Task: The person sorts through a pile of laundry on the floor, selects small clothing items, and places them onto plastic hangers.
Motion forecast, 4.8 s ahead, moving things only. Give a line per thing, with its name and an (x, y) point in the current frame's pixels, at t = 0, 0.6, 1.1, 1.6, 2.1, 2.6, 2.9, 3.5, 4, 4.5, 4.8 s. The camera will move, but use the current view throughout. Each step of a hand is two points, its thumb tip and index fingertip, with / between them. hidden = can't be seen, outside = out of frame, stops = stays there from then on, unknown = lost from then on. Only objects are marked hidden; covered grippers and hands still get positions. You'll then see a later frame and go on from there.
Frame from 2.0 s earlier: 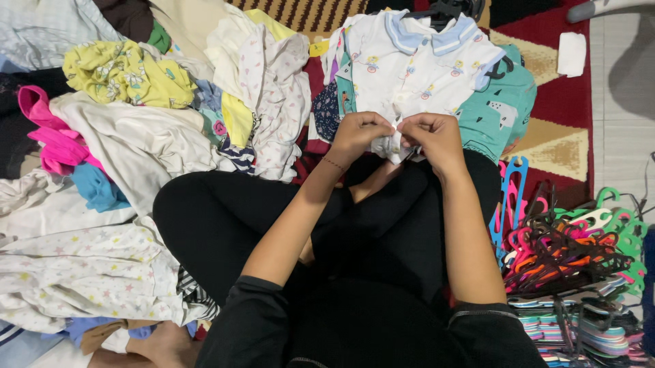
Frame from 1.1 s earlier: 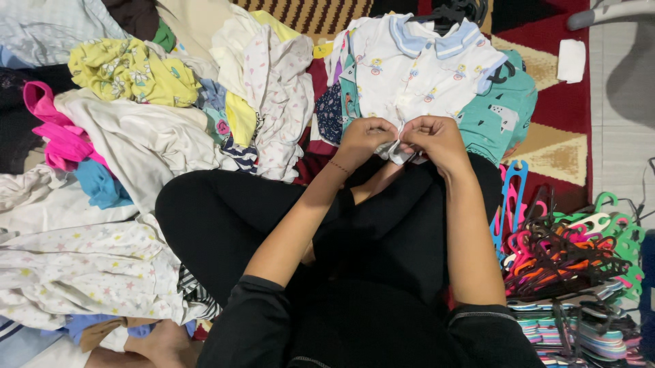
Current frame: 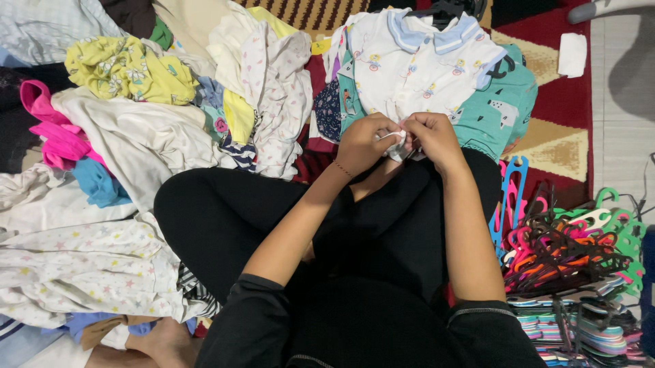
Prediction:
white baby shirt with blue collar on a black hanger: (414, 70) (416, 68) (415, 68) (414, 69) (413, 69) (413, 76) (408, 75) (410, 88) (416, 83) (389, 103) (371, 105)
left hand: (399, 139)/(399, 132) (390, 131)/(397, 125) (390, 124)/(389, 121) (393, 119)/(390, 121) (396, 124)/(391, 122) (392, 139)/(386, 132) (384, 147)/(378, 147) (368, 55)/(369, 40) (371, 37)/(367, 28) (334, 73)/(343, 63) (304, 64)/(310, 63)
right hand: (404, 124)/(405, 134) (400, 124)/(403, 129) (406, 127)/(404, 126) (396, 128)/(399, 125) (402, 131)/(398, 127) (391, 135)/(392, 136) (386, 147)/(385, 149) (487, 57)/(496, 42) (506, 51)/(511, 46) (495, 83)/(488, 65) (457, 110)/(483, 38)

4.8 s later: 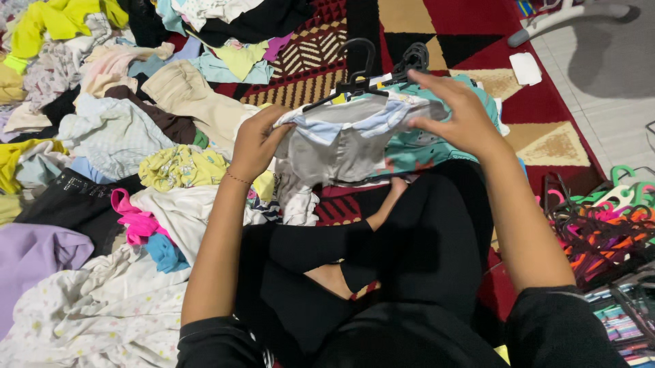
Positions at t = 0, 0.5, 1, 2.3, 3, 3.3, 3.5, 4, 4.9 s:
white baby shirt with blue collar on a black hanger: (348, 138) (349, 132) (404, 146) (398, 126) (406, 117) stops
mint smiley-face T-shirt: (246, 190) (246, 190) (246, 190) (246, 190) (246, 190) (246, 190) (246, 190) (245, 178) (321, 184)
white garment with tiny dots: (295, 199) (295, 199) (295, 199) (295, 199) (278, 142) (294, 132) stops
pale yellow garment: (263, 184) (263, 184) (263, 184) (263, 184) (249, 182) (241, 174) (141, 165) stops
cream garment with black print: (252, 134) (252, 134) (252, 134) (252, 134) (260, 133) (273, 127) (258, 129) stops
left hand: (292, 122)/(298, 121) (314, 163)/(304, 136) (346, 189)/(352, 182) (306, 229)/(311, 227) (251, 303)/(252, 299) (254, 281)/(257, 280) (256, 270)/(258, 269) (250, 270)/(255, 269) (343, 208)/(337, 190)
right hand: (409, 123)/(408, 73) (424, 110)/(413, 106) (475, 102)/(469, 94) (400, 100)/(405, 71) (302, 188)/(300, 184) (323, 176)/(329, 172) (266, 174)/(265, 171) (257, 181)/(256, 181) (388, 187)/(377, 161)

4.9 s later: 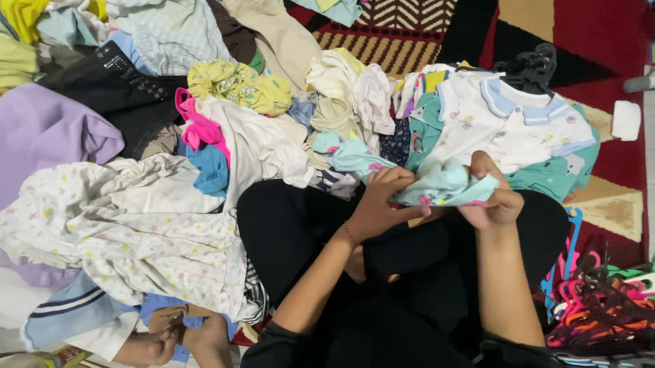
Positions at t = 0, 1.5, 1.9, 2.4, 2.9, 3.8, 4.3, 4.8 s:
mint smiley-face T-shirt: (420, 179) (380, 160) (456, 114) (398, 116) (299, 219) (292, 216) (327, 288) (291, 176)
left hand: (430, 212)/(422, 187) (289, 148)/(294, 140) (294, 108)/(308, 78) (247, 106)/(249, 107) (280, 261)/(274, 240) (362, 239)/(354, 244) (270, 364)/(264, 346) (226, 189)/(191, 162)
right hand: (484, 208)/(485, 176) (472, 136)/(473, 145) (587, 103)/(584, 120) (558, 129)/(555, 127) (365, 205)/(375, 198) (379, 158)/(377, 154) (442, 304)/(446, 289) (380, 121)/(383, 92)

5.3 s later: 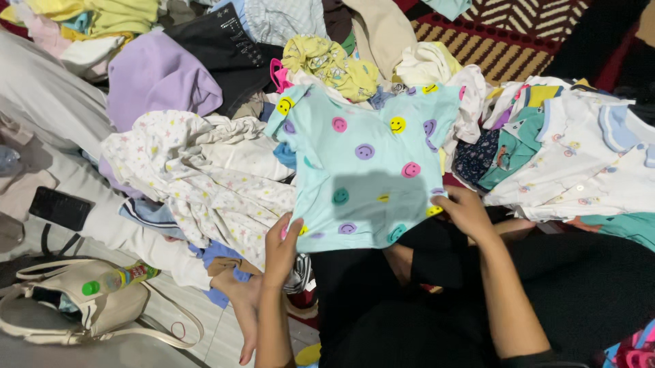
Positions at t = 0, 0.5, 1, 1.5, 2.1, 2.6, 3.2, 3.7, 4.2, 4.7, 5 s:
mint smiley-face T-shirt: (363, 169) (371, 224) (361, 225) (362, 219) (367, 178) (349, 174) (356, 193) (361, 194) (346, 194) (367, 182) (367, 182)
white garment with tiny dots: (469, 100) (467, 99) (350, 106) hidden hidden hidden hidden hidden hidden hidden hidden
pale yellow garment: (435, 155) (435, 155) (365, 128) hidden hidden hidden hidden hidden hidden hidden hidden
cream garment with black print: (425, 64) (425, 64) (318, 78) (390, 63) stops
left hand: (298, 221)/(300, 224) (238, 271)/(234, 269) (317, 230)/(308, 228) (312, 220)/(286, 216) (247, 116)/(243, 115) (315, 234)/(307, 238) (309, 251)/(293, 237) (314, 157)/(297, 135) (336, 178)/(319, 153) (350, 174)/(335, 153) (344, 172)/(332, 154)
right hand: (435, 200)/(432, 196) (461, 119)/(490, 98) (348, 119)/(352, 96) (413, 150)/(416, 138) (462, 82)/(463, 85) (413, 206)/(417, 203) (439, 225)/(445, 199) (380, 211)/(385, 183) (469, 215)/(471, 204) outside (607, 338)/(652, 345)

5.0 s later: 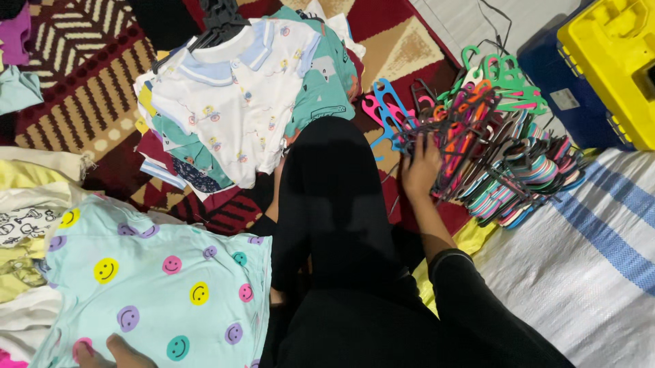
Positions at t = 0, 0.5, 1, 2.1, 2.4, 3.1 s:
mint smiley-face T-shirt: (159, 288) (159, 288) (159, 288) (156, 317) (154, 317) (150, 330)
black plastic hanger: hidden (461, 147) (474, 152) (221, 278) (190, 255) outside
bunch of dark, orange and pink hangers: (455, 138) (423, 143) (420, 149) hidden hidden hidden
left hand: (114, 334)/(83, 340) (109, 340)/(77, 348) (112, 349)/(84, 352) outside outside outside
right hand: (407, 155)/(420, 133) (440, 159)/(440, 159) (499, 135)/(498, 140) (224, 260)/(226, 263) (193, 238)/(192, 236) outside

